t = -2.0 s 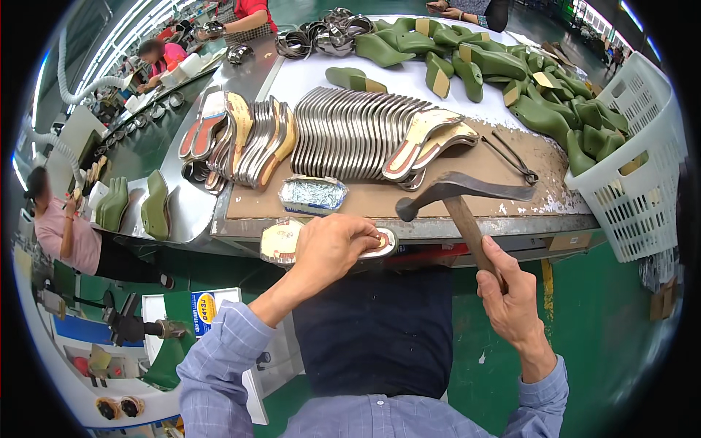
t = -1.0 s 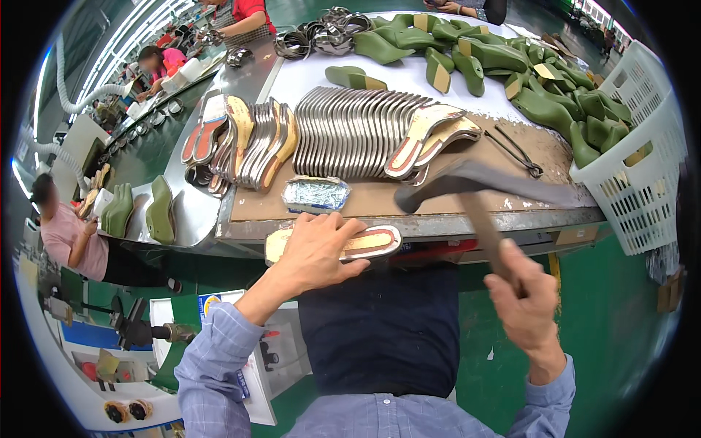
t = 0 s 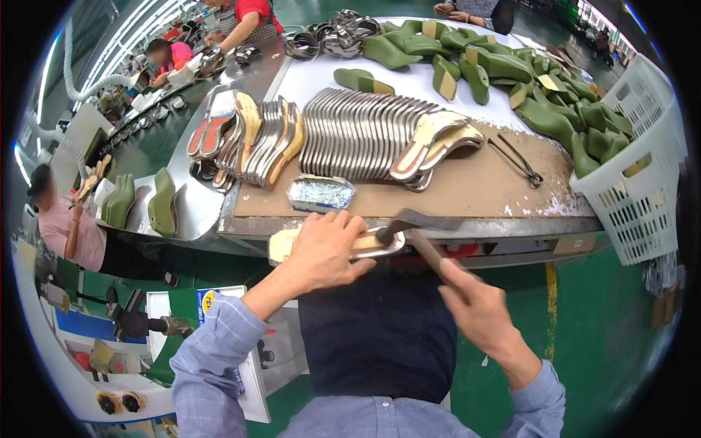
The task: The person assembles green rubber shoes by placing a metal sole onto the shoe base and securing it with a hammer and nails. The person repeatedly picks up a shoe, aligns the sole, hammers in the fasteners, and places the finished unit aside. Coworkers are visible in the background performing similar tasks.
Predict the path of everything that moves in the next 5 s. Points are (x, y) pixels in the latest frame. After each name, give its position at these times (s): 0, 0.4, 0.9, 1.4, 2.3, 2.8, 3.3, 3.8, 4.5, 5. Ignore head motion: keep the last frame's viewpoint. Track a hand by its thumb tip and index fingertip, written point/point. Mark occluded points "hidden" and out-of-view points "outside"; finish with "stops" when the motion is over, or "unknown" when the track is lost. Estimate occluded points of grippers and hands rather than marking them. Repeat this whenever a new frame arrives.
wooden-handled cobbler's hammer: (425, 247) (458, 247) (507, 203) (505, 199) (486, 198) (494, 206) stops
green shoe last with metal-rimmed sole: (335, 244) (336, 244) (329, 233) (176, 230) (164, 196) stops
green shoe last: (547, 122) (547, 122) (547, 122) (547, 122) (547, 122) (547, 122) (547, 122) (544, 122) (533, 134) (445, 207)
metal-rimmed sole: (218, 120) (218, 120) (218, 120) (218, 120) (212, 109) (228, 159) (271, 211) (262, 229) (327, 212) (384, 255)
green shoe last: (445, 77) (445, 77) (445, 77) (445, 77) (445, 77) (445, 77) (457, 95) (467, 105) stops
left hand: (369, 262)/(360, 229) (368, 268)/(357, 234) (348, 231)/(332, 181) (178, 242)/(170, 246) (205, 127)/(187, 118) (217, 193)/(229, 188) (260, 224)/(260, 213) (263, 246)/(260, 237) (322, 232)/(330, 222) (351, 215)/(393, 227)
right hand: (443, 289)/(445, 259) (464, 285)/(470, 258) (516, 239)/(515, 210) (514, 229)/(515, 202) (509, 219)/(516, 204) (468, 94)/(478, 91) (496, 107)/(498, 105) (546, 141)/(556, 115) (523, 155)/(533, 111) (462, 285)/(414, 158)

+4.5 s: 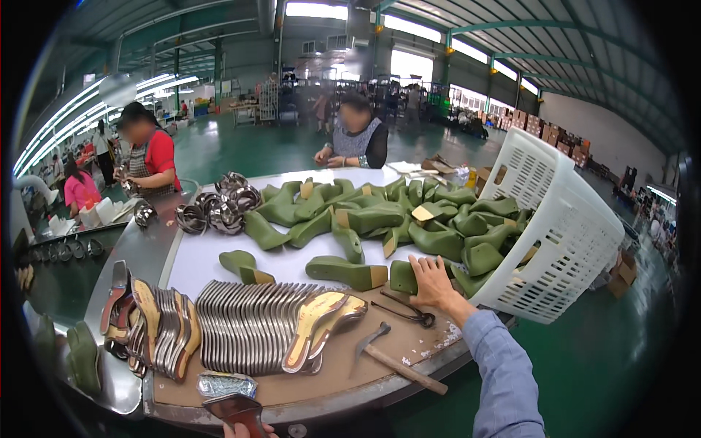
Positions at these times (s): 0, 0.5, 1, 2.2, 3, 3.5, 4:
green shoe last: (416, 278) (324, 421) outside (253, 432) (254, 433) outside (252, 434)
metal-rimmed sole: (238, 414) outside hidden (245, 419) (249, 418) (245, 421) (249, 424)
left hand: (240, 423)/(244, 412) (259, 413)/(300, 412) outside (185, 419)/(185, 403) (245, 389)/(234, 380) (229, 372)/(227, 364) (282, 415)/(281, 412)
right hand: (413, 297)/(413, 255) outside/(294, 379) outside (296, 435)/(289, 416) (299, 436)/(293, 419) (298, 437)/(292, 421) (367, 389)/(366, 366)

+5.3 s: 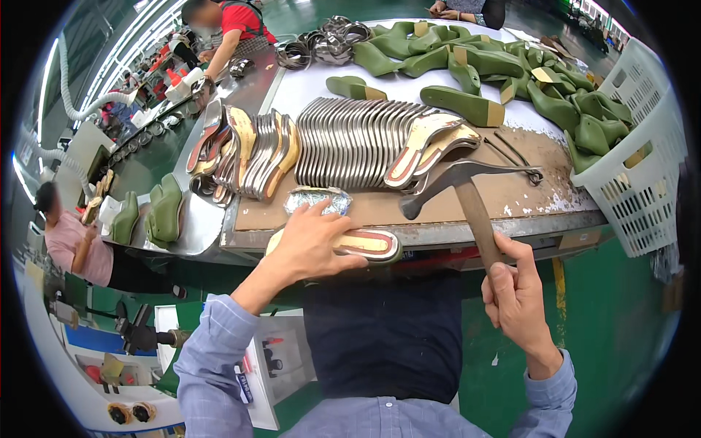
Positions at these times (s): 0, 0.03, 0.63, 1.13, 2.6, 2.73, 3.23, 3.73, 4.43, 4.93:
wooden-handled cobbler's hammer: (475, 214) (480, 215) (553, 206) (449, 257) (513, 195) (509, 193) (502, 189) (507, 202) stops
green shoe last: (334, 257) (336, 258) (335, 258) (336, 260) (190, 213) (181, 208) (180, 214) stops
green shoe last: (462, 106) (462, 106) (462, 106) (462, 106) (462, 106) (462, 106) (462, 106) (457, 106) (444, 275) (349, 277)
metal-rimmed sole: (419, 145) (419, 145) (419, 145) (419, 145) (419, 145) (419, 145) (420, 135) (284, 165) (429, 253) (319, 235)
left hand: (363, 262)/(358, 220) (362, 264)/(356, 223) (366, 265)/(354, 233) (370, 264)/(354, 233) (197, 233)/(186, 242) (189, 227)/(177, 234) (416, 167)/(402, 136) (286, 177)/(290, 166) (429, 266)/(383, 196) (295, 257)/(305, 205)
right hand: (485, 277)/(489, 241) (485, 278)/(492, 241) (512, 288)/(537, 248) (458, 299)/(466, 268) (525, 224)/(525, 204) (522, 224)/(522, 206) (515, 219)/(522, 203) (481, 121)/(488, 118) (504, 226)/(478, 230) (403, 299)/(413, 262)

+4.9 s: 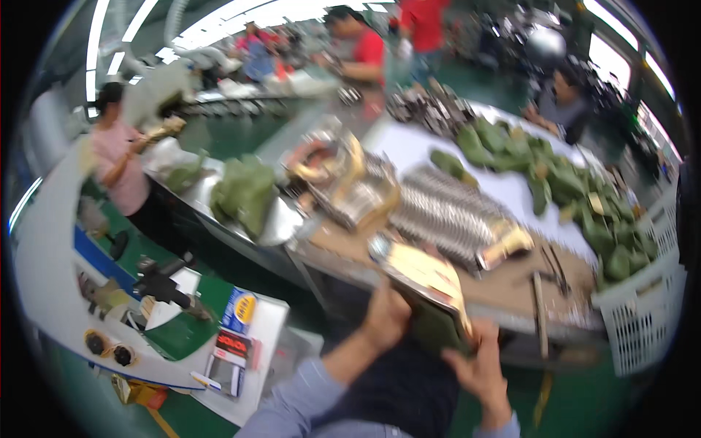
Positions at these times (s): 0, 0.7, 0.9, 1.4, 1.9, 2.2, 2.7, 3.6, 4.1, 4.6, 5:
wooden-handled cobbler's hammer: (540, 304) (540, 304) (540, 304) (540, 304) (540, 304) (540, 304) (540, 293) (486, 305) (530, 311) (600, 295) (623, 286)
green shoe last: (430, 320) (386, 310) (393, 311) (391, 310) (386, 309) (388, 306) (396, 305) (394, 304) stops
metal-rimmed sole: (427, 279) (391, 291) (396, 292) (394, 291) (389, 290) (392, 292) (400, 293) (397, 293) stops
left hand: (403, 289)/(413, 250) (366, 251)/(375, 240) (402, 260)/(396, 249) (401, 243)/(403, 240) (399, 233)/(400, 229) (428, 277)/(424, 272) (439, 298)/(439, 294) (439, 300)/(430, 298) (415, 320)/(425, 291) stops
right hand: (444, 354)/(468, 326) (424, 323)/(433, 298) (427, 323)/(435, 298) (425, 322)/(433, 297) (424, 322)/(433, 297) (423, 324)/(433, 298) (539, 323)/(543, 308) (491, 353)/(500, 322) (513, 360)/(530, 332) (551, 362)/(583, 327) (574, 356)/(597, 322)

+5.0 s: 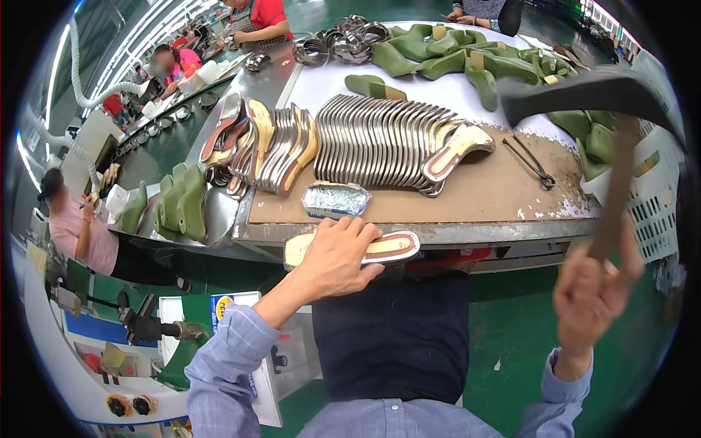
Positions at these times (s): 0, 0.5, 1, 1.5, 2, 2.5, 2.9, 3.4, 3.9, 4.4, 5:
wooden-handled cobbler's hammer: (619, 170) (537, 203) (502, 213) (502, 213) (502, 213) (502, 213) (493, 205) (493, 216) (510, 219) (467, 223) (473, 222)
black metal pincers: (532, 164) (532, 164) (533, 165) (546, 197) (425, 212) (492, 184) (543, 158) stops
left hand: (378, 269)/(375, 236) (377, 268)/(373, 235) (343, 199)/(339, 193) (347, 199)/(340, 196) (338, 169)/(334, 168) (385, 237)/(383, 232) (394, 239)/(389, 236) (399, 245)/(393, 242) (377, 271)/(376, 233) stops
right hand: (575, 278)/(596, 224) (524, 257)/(542, 222) (544, 183)/(551, 168) (553, 179)/(533, 173) (417, 204)/(408, 166) (489, 163)/(489, 159) (513, 234)/(515, 210) (503, 273)/(504, 236) (516, 279)/(525, 240) (497, 276)/(498, 235) (487, 278)/(493, 241)

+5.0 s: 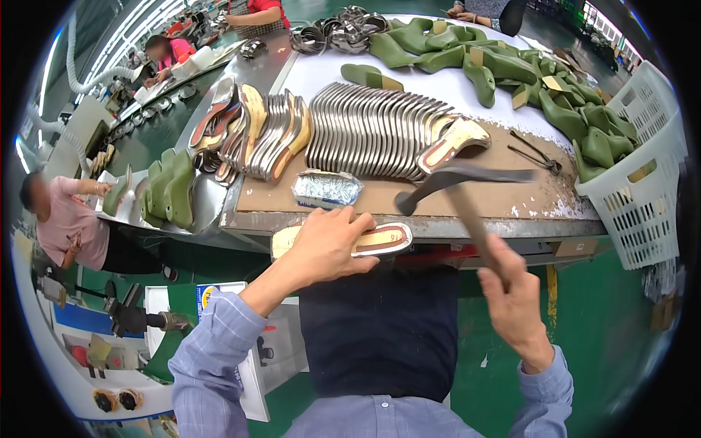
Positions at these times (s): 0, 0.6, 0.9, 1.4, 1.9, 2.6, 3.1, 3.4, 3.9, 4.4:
wooden-handled cobbler's hammer: (469, 217) (507, 198) (494, 183) (494, 183) (494, 183) (494, 183) (494, 183) (494, 183) (494, 183) hidden
green shoe last with metal-rimmed sole: (162, 186) (162, 186) (159, 187) (165, 175) (139, 172) (139, 181) stops
green shoe last with metal-rimmed sole: (150, 189) (150, 189) (144, 196) (151, 182) (129, 184) stops
green shoe last: (180, 191) (180, 191) (180, 191) (180, 191) (180, 191) (145, 172) (141, 160) stops
green shoe last: (341, 253) (346, 257) (340, 260) hidden hidden (233, 234) (170, 165) (159, 161) stops
metal-rimmed sole: (341, 241) (342, 239) (332, 243) (323, 263) (280, 244) (221, 216) (194, 183) (182, 167) (167, 145) (167, 145)
metal-rimmed sole: (212, 112) (212, 112) (212, 112) (212, 112) (212, 112) (212, 112) (212, 112) (217, 109) (156, 87) hidden
left hand: (371, 261)/(367, 228) (303, 199)/(286, 172) (183, 207)/(160, 209) (162, 188)/(143, 197) (148, 170)/(141, 180) (147, 185)/(137, 181) (169, 189)/(160, 175) (216, 142)/(206, 134) (153, 114)/(162, 116) (192, 219)/(201, 230)
right hand: (481, 274)/(490, 236) (518, 231)/(520, 205) (399, 275)/(398, 226) (410, 281)/(400, 244) (421, 290)/(407, 250) (264, 253)/(264, 223) (194, 204)/(199, 199) (366, 78)/(373, 78) (432, 72)/(434, 93) (437, 43)/(460, 42)

